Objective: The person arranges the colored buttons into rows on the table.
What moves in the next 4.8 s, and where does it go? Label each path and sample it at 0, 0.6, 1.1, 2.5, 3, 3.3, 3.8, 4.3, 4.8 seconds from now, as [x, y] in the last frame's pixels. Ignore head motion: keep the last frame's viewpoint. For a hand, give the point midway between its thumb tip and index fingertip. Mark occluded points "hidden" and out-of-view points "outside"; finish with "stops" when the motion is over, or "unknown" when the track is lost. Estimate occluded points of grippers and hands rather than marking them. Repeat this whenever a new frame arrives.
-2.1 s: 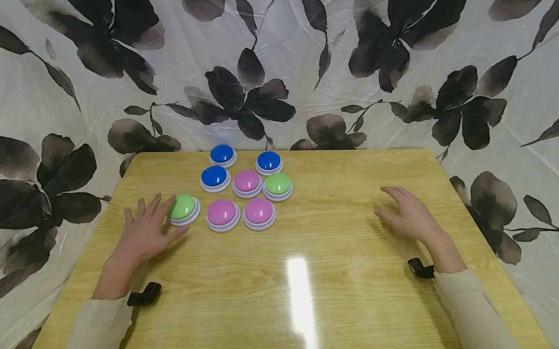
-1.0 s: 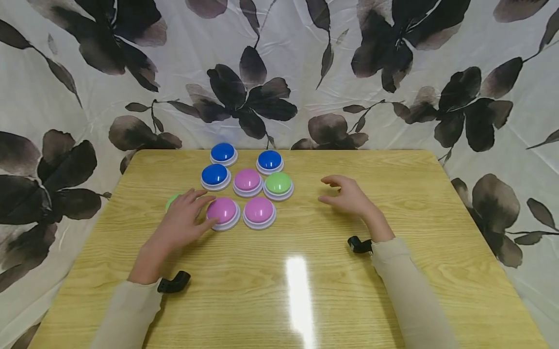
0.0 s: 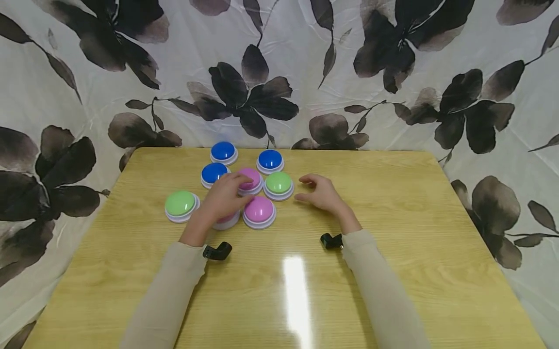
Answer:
green push button: [279, 185] [279, 185] [278, 184] [293, 179] [303, 180] [306, 181] [307, 184] [302, 182] [302, 182]
left hand: [247, 188] [258, 181] [262, 184] [277, 179] [288, 182] [292, 183] [293, 185] [288, 184] [287, 182]
right hand: [289, 187] [280, 186] [278, 186] [294, 180] [301, 182] [304, 183] [304, 185] [300, 183] [300, 183]

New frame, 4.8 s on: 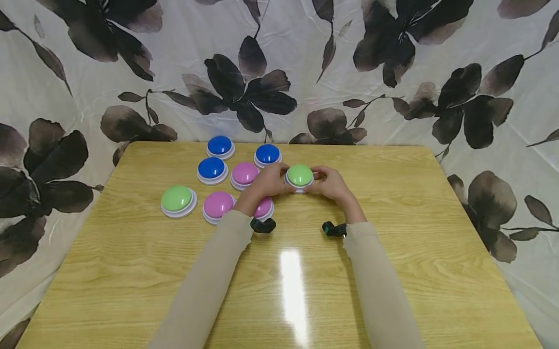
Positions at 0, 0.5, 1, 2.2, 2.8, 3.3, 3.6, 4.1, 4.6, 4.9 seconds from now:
pink push button: [260, 207] [260, 207] [260, 207] [257, 207] [258, 203] [265, 189] [278, 176] [303, 166] [320, 163] [328, 165]
left hand: [285, 177] [268, 176] [249, 193] [243, 208] [243, 203] [249, 188] [262, 175] [286, 166] [302, 165] [312, 166]
right hand: [298, 178] [296, 177] [278, 190] [259, 208] [259, 204] [264, 190] [276, 178] [301, 168] [316, 166] [324, 167]

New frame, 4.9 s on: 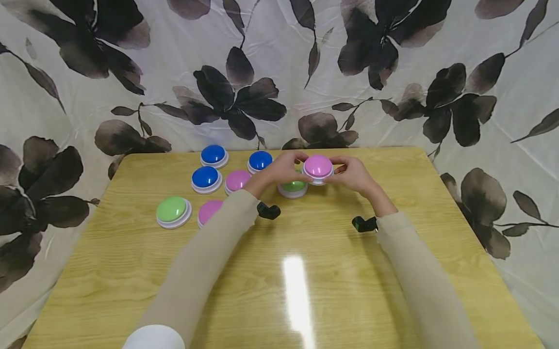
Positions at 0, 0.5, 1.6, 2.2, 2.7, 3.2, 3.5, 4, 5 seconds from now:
pink push button: [318, 169] [324, 173] [323, 180] stops
left hand: [304, 170] [310, 174] [308, 180] [308, 181] [299, 163] [270, 169] [249, 179] [223, 195] [201, 213]
right hand: [316, 171] [321, 175] [320, 182] [320, 184] [322, 165] [298, 169] [283, 180] [259, 202] [223, 212]

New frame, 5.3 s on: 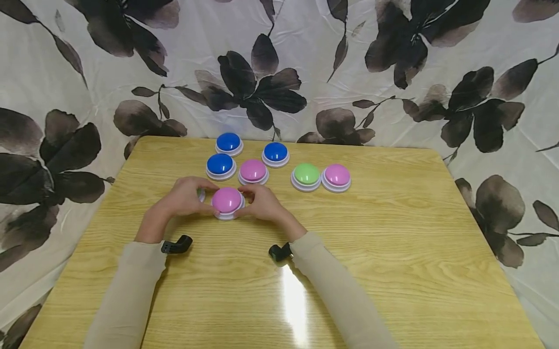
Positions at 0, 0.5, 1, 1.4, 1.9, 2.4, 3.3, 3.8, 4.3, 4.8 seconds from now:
pink push button: [228, 203] [228, 201] [235, 193] [251, 191] [279, 188] [308, 191] [351, 188] [361, 176] [368, 171] [370, 172]
left hand: [214, 200] [214, 199] [222, 190] [237, 190] [263, 186] [293, 190] [336, 185] [345, 175] [352, 170] [355, 171]
right hand: [229, 201] [227, 200] [234, 193] [249, 192] [273, 189] [302, 192] [343, 188] [353, 178] [360, 171] [363, 172]

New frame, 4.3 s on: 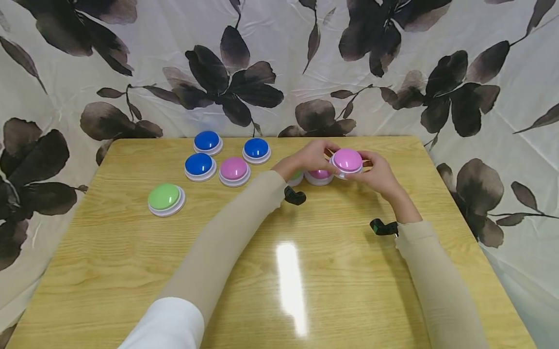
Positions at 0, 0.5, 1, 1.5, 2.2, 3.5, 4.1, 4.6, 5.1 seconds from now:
left hand: [334, 162] [337, 163] [338, 166] [337, 167] [335, 167] [293, 165] [243, 187] [206, 187] [173, 190]
right hand: [341, 164] [344, 164] [344, 167] [344, 169] [343, 170] [344, 169] [331, 162] [310, 177] [297, 188]

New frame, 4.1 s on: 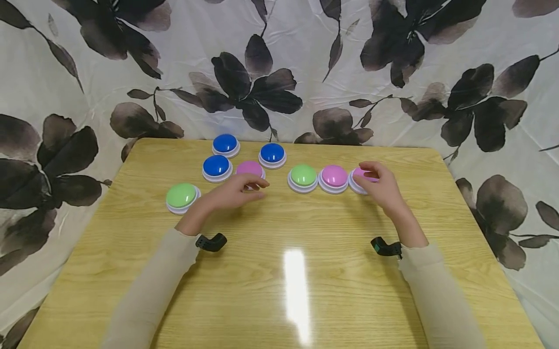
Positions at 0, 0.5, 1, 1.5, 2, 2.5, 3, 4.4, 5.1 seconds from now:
green push button: [183, 198] [183, 198] [183, 198] [183, 198] [183, 197] [185, 198] [194, 199] [241, 206] [277, 195]
left hand: [258, 190] [222, 188] [190, 189] [175, 189] [176, 197] [178, 198] [187, 199] [234, 203] [271, 195]
right hand: [347, 171] [325, 184] [311, 194] [308, 201] [303, 207] [285, 208] [270, 207] [246, 203] [272, 194]

